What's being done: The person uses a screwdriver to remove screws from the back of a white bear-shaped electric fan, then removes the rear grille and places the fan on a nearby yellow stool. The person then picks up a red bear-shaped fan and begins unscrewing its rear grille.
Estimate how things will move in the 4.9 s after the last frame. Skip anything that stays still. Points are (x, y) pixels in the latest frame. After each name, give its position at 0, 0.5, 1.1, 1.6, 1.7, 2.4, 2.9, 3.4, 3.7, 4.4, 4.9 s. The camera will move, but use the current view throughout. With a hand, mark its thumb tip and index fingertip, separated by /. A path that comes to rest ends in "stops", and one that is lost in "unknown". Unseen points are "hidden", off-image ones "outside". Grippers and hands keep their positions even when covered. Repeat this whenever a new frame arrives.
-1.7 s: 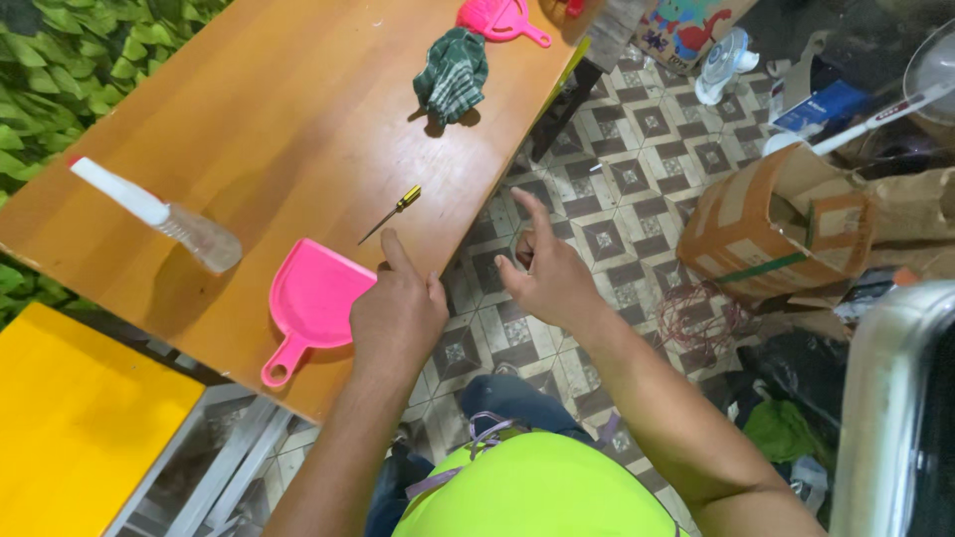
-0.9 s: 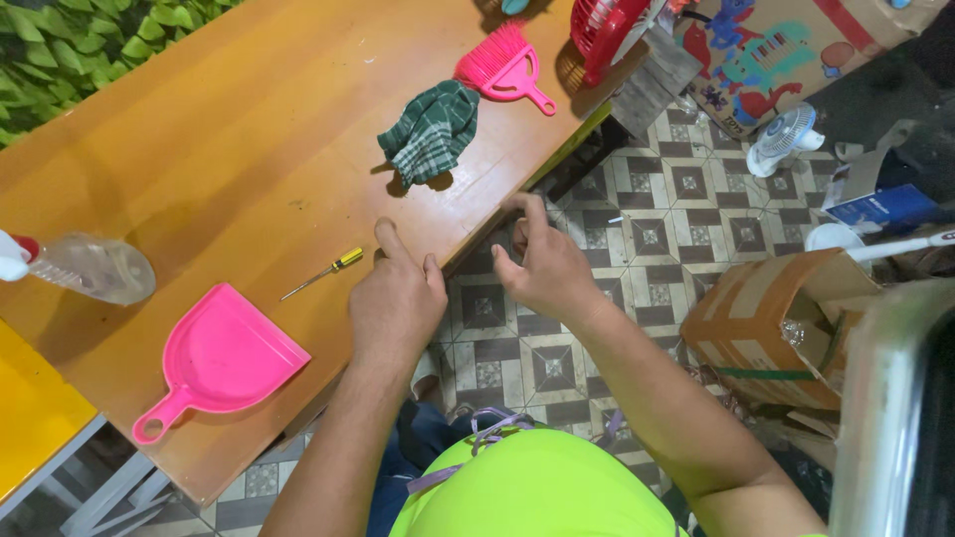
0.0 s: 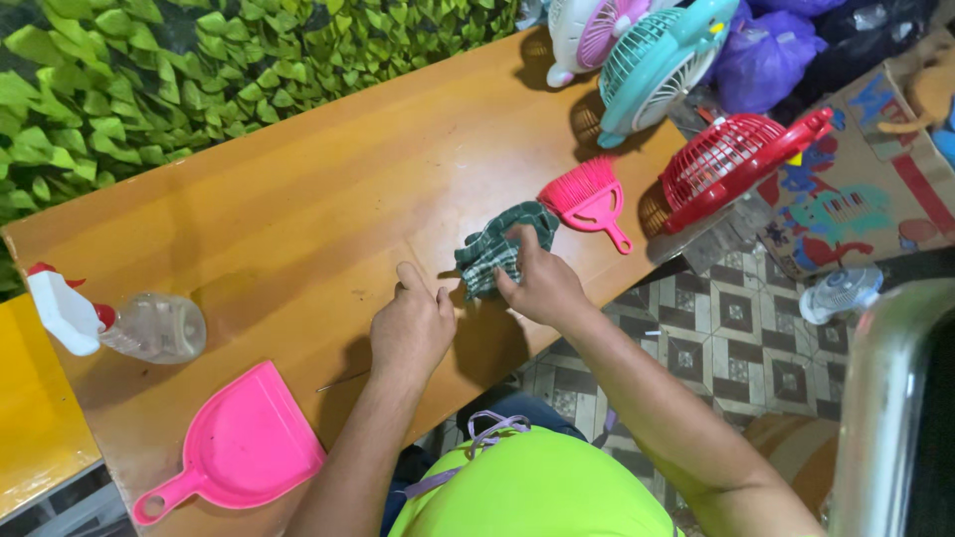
red fan with white grille: (734, 164) (734, 164) (734, 164) (734, 164) (734, 164) (723, 174) (720, 160) (559, 157) (430, 220) (407, 277) (407, 277)
green plaid cloth: (503, 248) (507, 244) (526, 265) stops
left hand: (445, 292)/(410, 278) (489, 273)/(455, 253) (686, 211)/(665, 188) (735, 203)/(714, 169) (737, 203)/(717, 162) (700, 209)/(691, 180) (682, 185)/(656, 153) (506, 189)/(478, 177) (379, 260)/(370, 262) (367, 306)/(356, 309) (367, 306)/(358, 312)
right hand: (497, 274)/(513, 224) (507, 267)/(522, 225) (799, 211)/(849, 183) (821, 180)/(867, 149) (822, 177)/(871, 140) (752, 204)/(757, 169) (760, 173)/(768, 130) (619, 122)/(621, 70) (468, 167)/(466, 130) (516, 192)/(507, 183) (637, 197)/(634, 179)

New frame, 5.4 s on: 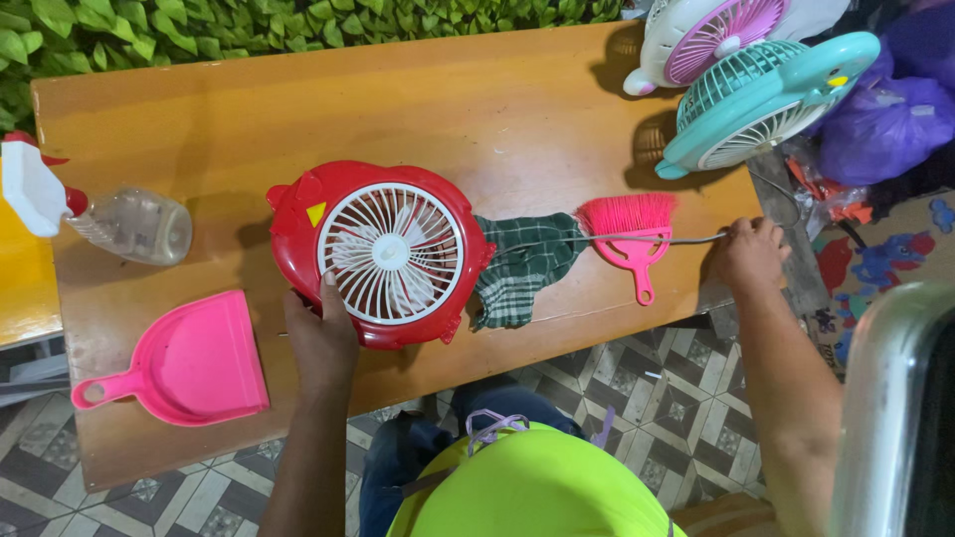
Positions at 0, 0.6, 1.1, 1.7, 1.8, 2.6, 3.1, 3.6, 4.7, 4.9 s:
red fan with white grille: (379, 254) (383, 252) (372, 253) (373, 249) (374, 249) (360, 255) (359, 257) (353, 258) (362, 260) (360, 261)
left hand: (330, 275)/(323, 281) (336, 278)/(323, 277) (342, 290)/(326, 294) (366, 299)/(337, 294) (368, 301)/(341, 296) (363, 302)/(339, 296) (345, 310)/(270, 296) (360, 301)/(317, 239) (379, 309)/(343, 261) (362, 294)/(308, 244)
right hand: (724, 236)/(735, 228) (923, 199)/(901, 215) (891, 107)/(883, 105) (529, 215)/(547, 169) (473, 222)/(484, 196) (381, 258)/(391, 249) (378, 257)/(394, 243) (377, 262)/(381, 247) (451, 232)/(429, 209) (450, 225)/(430, 208)

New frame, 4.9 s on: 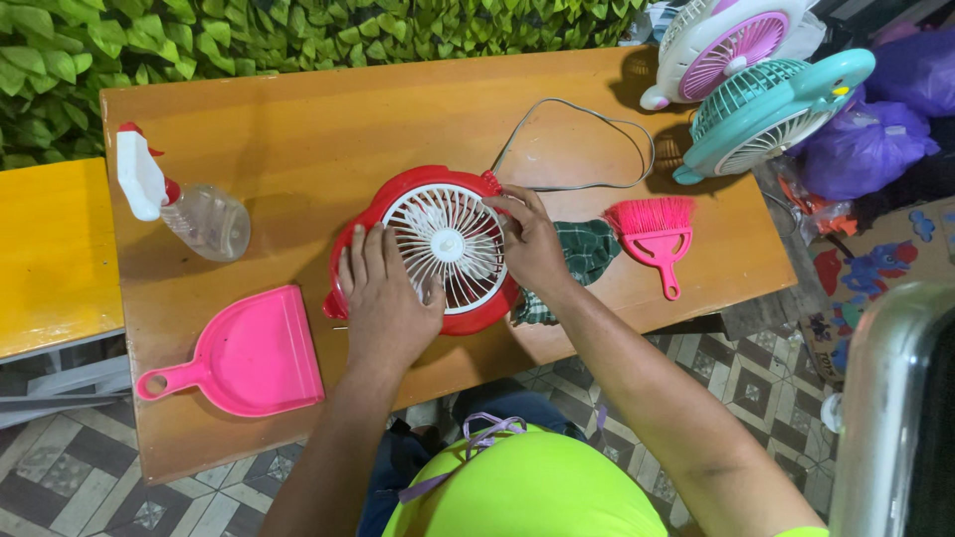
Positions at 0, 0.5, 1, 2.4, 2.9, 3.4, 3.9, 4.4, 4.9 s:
red fan with white grille: (427, 251) (432, 245) (434, 241) (451, 217) (456, 222) (450, 227) (455, 229) (443, 228) (450, 236)
yellow-handled screwdriver: (349, 324) (349, 324) (349, 324) (349, 324) (349, 324) (458, 320) (611, 253) (466, 219) (460, 229)
left hand: (434, 279)/(388, 231) (439, 282)/(402, 251) (442, 275)/(419, 223) (409, 263)/(355, 211) (376, 266)/(365, 252) (386, 266)/(380, 253) (399, 282)/(391, 270) (397, 286)/(387, 280) (423, 229)/(386, 236)
right hand: (504, 218)/(487, 201) (505, 210)/(493, 199) (506, 210)/(498, 192) (528, 197)/(526, 171) (450, 361)/(439, 343) (484, 338)/(481, 317) (613, 243)/(602, 246) (450, 218)/(477, 224) (468, 235)/(471, 223)

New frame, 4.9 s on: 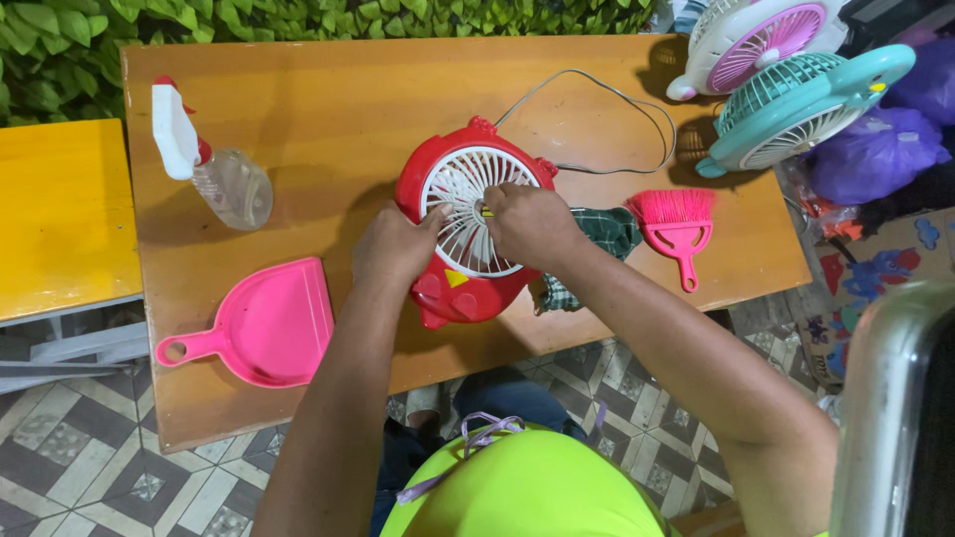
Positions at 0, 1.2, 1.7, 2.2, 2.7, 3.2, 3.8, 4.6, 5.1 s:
red fan with white grille: (475, 221) (470, 228) (475, 231) (477, 232) (474, 233) (471, 241) (474, 244) (468, 205) (455, 197)
yellow-handled screwdriver: (488, 213) (483, 210) (585, 221) (562, 247) (626, 207) (518, 200) (569, 258) (565, 211) (563, 203)
left hand: (449, 212)/(408, 217) (440, 232)/(407, 250) (443, 234)/(406, 254) (445, 232)/(410, 253) (437, 237)/(408, 260) (415, 243)/(406, 259) (397, 233)/(404, 246) (428, 212)/(390, 213) (456, 262)/(441, 225)
right hand: (493, 220)/(497, 208) (482, 212)/(492, 201) (604, 207)/(583, 216) (568, 242)/(550, 242) (614, 191)/(598, 214) (505, 216)/(498, 174) (551, 266)/(533, 246) (549, 209)/(539, 206) (573, 160)/(535, 194)

